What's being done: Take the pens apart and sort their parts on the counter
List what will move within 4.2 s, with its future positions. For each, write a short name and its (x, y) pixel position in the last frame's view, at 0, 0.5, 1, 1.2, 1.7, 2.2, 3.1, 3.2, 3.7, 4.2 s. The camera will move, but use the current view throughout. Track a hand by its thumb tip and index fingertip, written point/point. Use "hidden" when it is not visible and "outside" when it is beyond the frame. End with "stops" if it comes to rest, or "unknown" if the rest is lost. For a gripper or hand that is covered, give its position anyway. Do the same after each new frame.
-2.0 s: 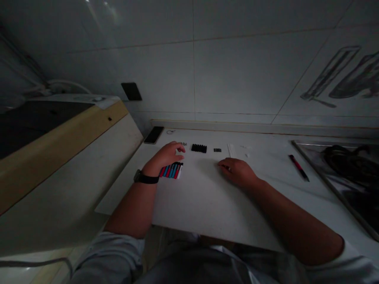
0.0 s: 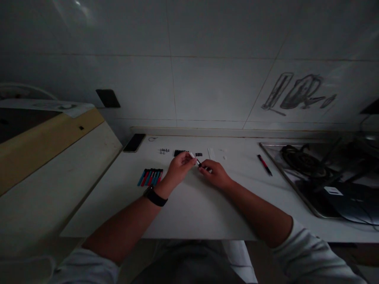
white pen barrel with black end: (196, 161) (197, 159) (198, 164) (196, 164) (195, 163) (200, 164) (202, 165) (204, 166) (202, 184) (202, 184)
small white plastic pen insert: hidden hidden hidden (231, 148) (203, 157) (203, 161) hidden hidden hidden hidden
left hand: (197, 158)/(194, 159) (198, 158)/(196, 158) (200, 164)/(198, 164) (198, 165)/(197, 164) (198, 167)/(197, 165) (199, 169)/(199, 167) (199, 167)/(199, 158) (199, 165)/(198, 157) (166, 150)/(166, 144) (164, 154)/(164, 154)
right hand: (198, 170)/(199, 172) (232, 150)/(230, 147) (233, 149)/(231, 149) (233, 146)/(233, 146) (206, 159)/(206, 158) (204, 160)/(203, 161) (206, 161)/(206, 160) (207, 161)/(207, 160) (201, 175)/(200, 175) (201, 172)/(199, 169)

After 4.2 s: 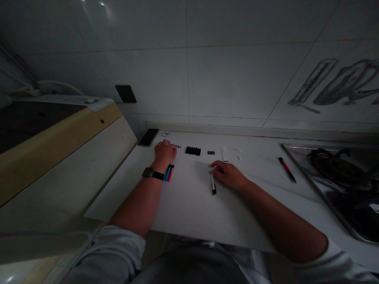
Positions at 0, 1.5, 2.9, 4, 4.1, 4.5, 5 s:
small silver pen tip: hidden (226, 142) (202, 164) stops
left hand: (176, 150)/(176, 150) (228, 139)/(225, 143) (203, 165)/(201, 163) stops

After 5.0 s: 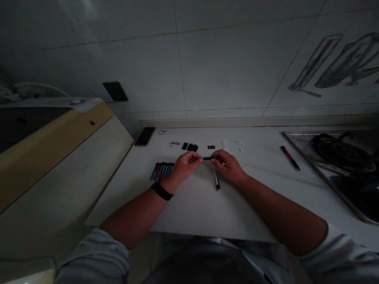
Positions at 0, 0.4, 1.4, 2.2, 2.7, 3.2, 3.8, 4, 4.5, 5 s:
black pen grip section: (208, 159) (208, 158) (206, 163) (206, 163) (203, 161) (203, 162) (205, 165) (204, 161) (204, 161) (197, 152)
thin white ink refill: hidden hidden hidden (228, 156) (222, 158) (214, 162) (213, 165) (212, 162) (213, 160) (212, 157)
left hand: (203, 160)/(201, 159) (202, 160)/(201, 159) (206, 166)/(205, 166) (206, 166)/(205, 166) (204, 164)/(203, 162) (204, 165)/(203, 162) (205, 167)/(205, 166) (204, 164)/(203, 162) (204, 163)/(204, 162) (197, 153)/(197, 155)
right hand: (212, 160)/(212, 158) (212, 161)/(212, 157) (233, 148)/(230, 144) (232, 160)/(230, 162) (220, 159)/(218, 160) (216, 161)/(213, 163) (213, 165)/(209, 161) (213, 164)/(211, 154) (216, 160)/(215, 158) (216, 161)/(217, 154)

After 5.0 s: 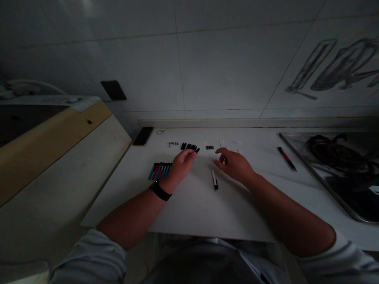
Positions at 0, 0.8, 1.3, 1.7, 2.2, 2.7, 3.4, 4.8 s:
white pen barrel with black end: (214, 180) (220, 153) (219, 154) (214, 160) stops
black pen grip section: (196, 152) (199, 155) (200, 157) (202, 160) stops
left hand: (196, 154)/(196, 155) (199, 157)/(198, 156) (200, 160)/(198, 157) (202, 163)/(201, 161) stops
right hand: (215, 162)/(215, 154) (217, 155)/(215, 153) (218, 155)/(215, 153) (213, 161)/(210, 159) stops

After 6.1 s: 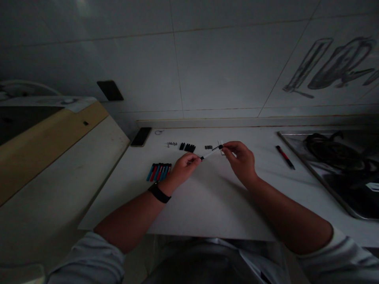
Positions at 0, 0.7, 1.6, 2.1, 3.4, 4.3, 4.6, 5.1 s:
white pen barrel with black end: (213, 151) (212, 151) (213, 166) (213, 166) (214, 164) (222, 158) (225, 157) (227, 155)
black pen grip section: (200, 159) (197, 157) (201, 166) (202, 166) (202, 164) (195, 157) (193, 155) (192, 153)
left hand: (200, 159)/(199, 162) (197, 159)/(196, 157) (203, 168)/(201, 165) (204, 168)/(202, 166) (201, 162)/(198, 169) (195, 159)/(195, 157) (193, 157)/(193, 155) (192, 156)/(191, 154)
right hand: (223, 148)/(224, 147) (219, 151)/(222, 147) (210, 167)/(209, 167) (210, 168)/(209, 167) (212, 165)/(211, 165) (218, 159)/(217, 160) (221, 157)/(220, 157) (223, 155)/(222, 156)

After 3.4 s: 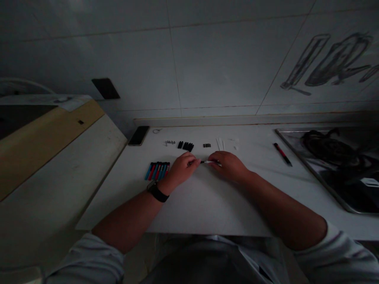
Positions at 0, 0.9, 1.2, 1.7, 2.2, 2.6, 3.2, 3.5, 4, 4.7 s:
white pen barrel with black end: (213, 162) (221, 156) (223, 155) (225, 153) (223, 154) (222, 156) (219, 156) (216, 162) (217, 164) (224, 167)
black pen grip section: (200, 163) (194, 155) (192, 153) (190, 152) (194, 163) (195, 157) (194, 153) (196, 157) (195, 153) (193, 150)
thin white ink refill: hidden (206, 155) (206, 154) (208, 152) (207, 155) (208, 157) (204, 157) (204, 161) (204, 163) (209, 168)
left hand: (200, 160)/(197, 167) (193, 157)/(194, 155) (191, 155)/(191, 154) (190, 154)/(190, 152) (190, 164)/(197, 164) (194, 159)/(197, 157) (194, 156)/(195, 153) (196, 159)/(198, 156) (194, 155)/(196, 153) (192, 151)/(193, 149)
right hand: (210, 163)/(209, 163) (216, 157)/(216, 158) (219, 154)/(218, 155) (222, 153)/(221, 154) (221, 155)/(221, 156) (220, 156)/(219, 158) (215, 157)/(213, 157) (213, 165)/(209, 159) (212, 167)/(211, 164) (215, 144)/(214, 141)

